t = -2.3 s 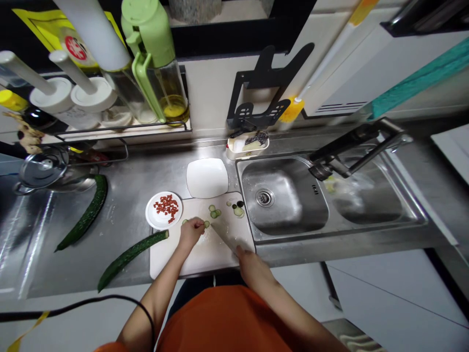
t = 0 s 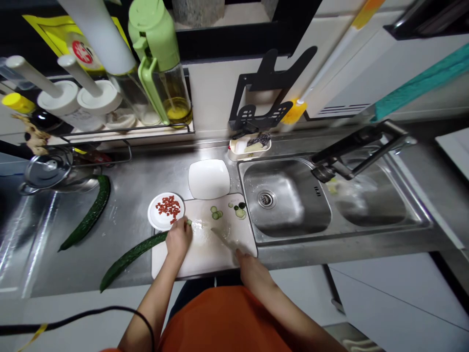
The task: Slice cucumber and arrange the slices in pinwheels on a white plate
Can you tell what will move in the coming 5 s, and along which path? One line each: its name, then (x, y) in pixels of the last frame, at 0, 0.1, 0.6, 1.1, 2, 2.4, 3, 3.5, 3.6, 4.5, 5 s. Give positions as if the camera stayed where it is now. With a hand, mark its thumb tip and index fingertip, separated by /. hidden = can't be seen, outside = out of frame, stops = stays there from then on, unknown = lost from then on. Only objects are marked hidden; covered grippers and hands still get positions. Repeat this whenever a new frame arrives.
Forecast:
thin cucumber slice: (213, 209) (213, 209) (214, 209) (213, 210) (205, 224) (205, 225) (205, 224) (205, 225) (205, 224) (189, 222) (187, 223)
left hand: (187, 224)/(187, 221) (191, 222)/(191, 218) (211, 210)/(215, 205) (210, 211)/(215, 206) (203, 225)/(204, 229) (200, 225)/(203, 228) (200, 225)/(203, 228) (201, 225)/(203, 228) (200, 225)/(203, 228) (186, 224)/(185, 221) (210, 218)/(212, 209)
right hand: (250, 266)/(238, 256) (251, 266)/(238, 258) (250, 266)/(237, 256) (250, 265)/(238, 256) (252, 267)/(238, 256) (241, 257)/(231, 252) (237, 255)/(228, 249) (239, 259)/(230, 250) (243, 262)/(233, 255) (248, 263)/(236, 255) (248, 264)/(235, 256)

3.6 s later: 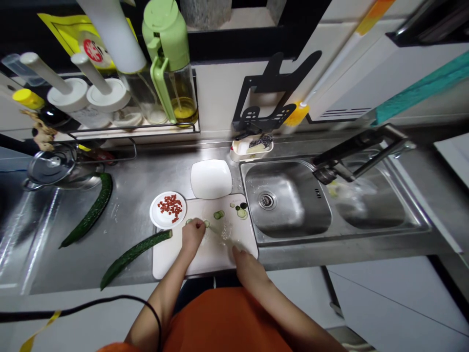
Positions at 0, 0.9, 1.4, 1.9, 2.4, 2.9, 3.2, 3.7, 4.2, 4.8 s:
thin cucumber slice: (207, 224) (191, 222) (189, 223) (189, 223) (189, 223) (189, 223) (189, 223) hidden hidden hidden
thin cucumber slice: (217, 215) (217, 215) (217, 215) (218, 216) (219, 215) (213, 219) (211, 222) stops
left hand: (202, 225)/(204, 227) (188, 223)/(187, 221) (212, 218)/(214, 209) (214, 218)/(218, 212) (215, 219)/(218, 218) (211, 221)/(213, 221) (209, 222)/(208, 224) (204, 223)/(206, 225) stops
right hand: (245, 261)/(234, 255) (249, 263)/(237, 255) (250, 263)/(237, 255) (249, 261)/(237, 255) (250, 263)/(237, 256) (254, 268)/(240, 259) (253, 268)/(240, 257) (243, 257)/(233, 244) (241, 256)/(229, 241) (239, 254)/(229, 244)

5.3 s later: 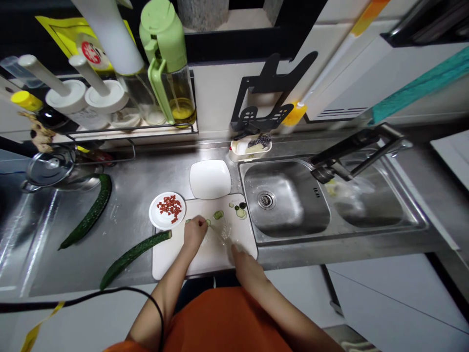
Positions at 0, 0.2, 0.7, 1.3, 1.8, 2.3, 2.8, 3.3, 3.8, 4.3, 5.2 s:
thin cucumber slice: (208, 223) (207, 223) (190, 222) stops
thin cucumber slice: (218, 215) (218, 215) (218, 215) (218, 215) (219, 214) (219, 214) (219, 214) (209, 221) stops
left hand: (205, 223)/(207, 225) (205, 223)/(205, 226) (187, 225)/(187, 224) (198, 220)/(199, 215) (217, 216)/(219, 212) (217, 216)/(218, 213) (217, 216)/(218, 217) (206, 222)/(208, 223) stops

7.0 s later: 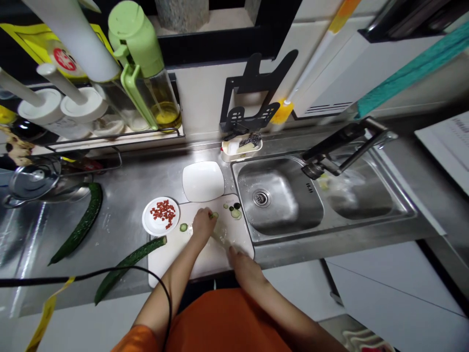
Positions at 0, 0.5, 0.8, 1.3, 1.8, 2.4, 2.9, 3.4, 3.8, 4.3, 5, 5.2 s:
thin cucumber slice: (213, 216) (214, 215) (207, 221) (200, 227) (201, 227) (201, 227) (201, 227) (199, 227) (185, 226) stops
left hand: (215, 216)/(213, 215) (216, 216)/(216, 217) (208, 220)/(209, 220) (198, 229)/(200, 229) (196, 229)/(198, 231) (196, 229)/(199, 230) (196, 229)/(199, 230) (196, 228)/(197, 231) (182, 229)/(183, 230) (181, 228)/(181, 225) (210, 220)/(211, 218) (210, 220)/(211, 217)
right hand: (241, 260)/(231, 254) (241, 258)/(231, 253) (242, 259)/(232, 255) (243, 264)/(231, 254) (236, 259)/(226, 253) (233, 256)/(225, 250) (230, 257)/(222, 249) unknown

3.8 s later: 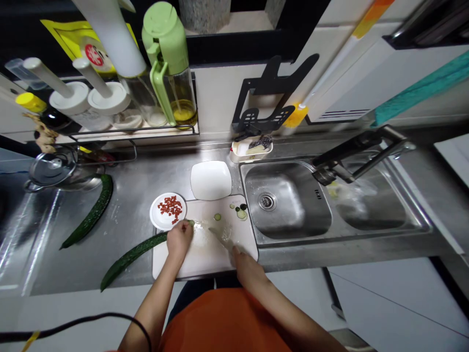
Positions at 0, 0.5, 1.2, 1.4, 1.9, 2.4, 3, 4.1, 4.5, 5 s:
thin cucumber slice: (218, 217) (218, 217) (218, 217) (219, 217) (219, 217) (212, 220) (210, 225) stops
left hand: (189, 225)/(189, 226) (188, 224)/(187, 221) (216, 219)/(217, 217) (216, 219)/(217, 216) (216, 220)/(218, 220) (210, 220)/(211, 222) (205, 225)/(207, 226) stops
right hand: (246, 264)/(234, 252) (246, 263)/(234, 252) (244, 260)/(235, 254) (244, 260)/(235, 254) (244, 259)/(234, 254) (249, 267)/(237, 256) (244, 260)/(234, 253) (239, 258)/(230, 252) (238, 258)/(229, 253) (242, 262)/(232, 255)

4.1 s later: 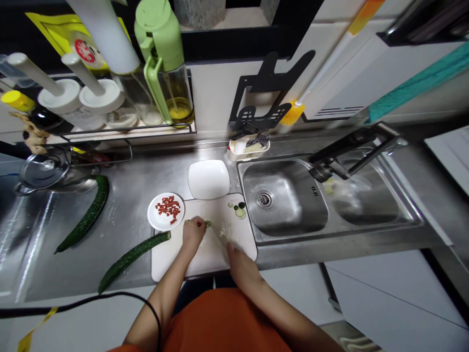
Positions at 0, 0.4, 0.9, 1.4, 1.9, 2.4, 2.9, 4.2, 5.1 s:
kitchen knife with black handle: (221, 239) (221, 239) (223, 239) (223, 240) (223, 239) (223, 238) (224, 239) (236, 218) (240, 231)
thin cucumber slice: (208, 224) (208, 224) (208, 223) (194, 222) (189, 222) (189, 223) (188, 223) (188, 222) hidden
left hand: (204, 223)/(205, 225) (204, 223)/(205, 225) (205, 223)/(206, 226) (192, 223)/(192, 227) (186, 224)/(186, 225) (186, 224)/(187, 225) (186, 225)/(187, 224) (186, 226)/(188, 223) (197, 193)/(194, 195)
right hand: (238, 257)/(229, 250) (237, 257)/(228, 251) (241, 260)/(232, 254) (243, 260)/(233, 251) (245, 261)/(233, 250) (245, 259)/(233, 249) (244, 261)/(233, 247) (240, 240)/(235, 224) (228, 186)/(230, 183)

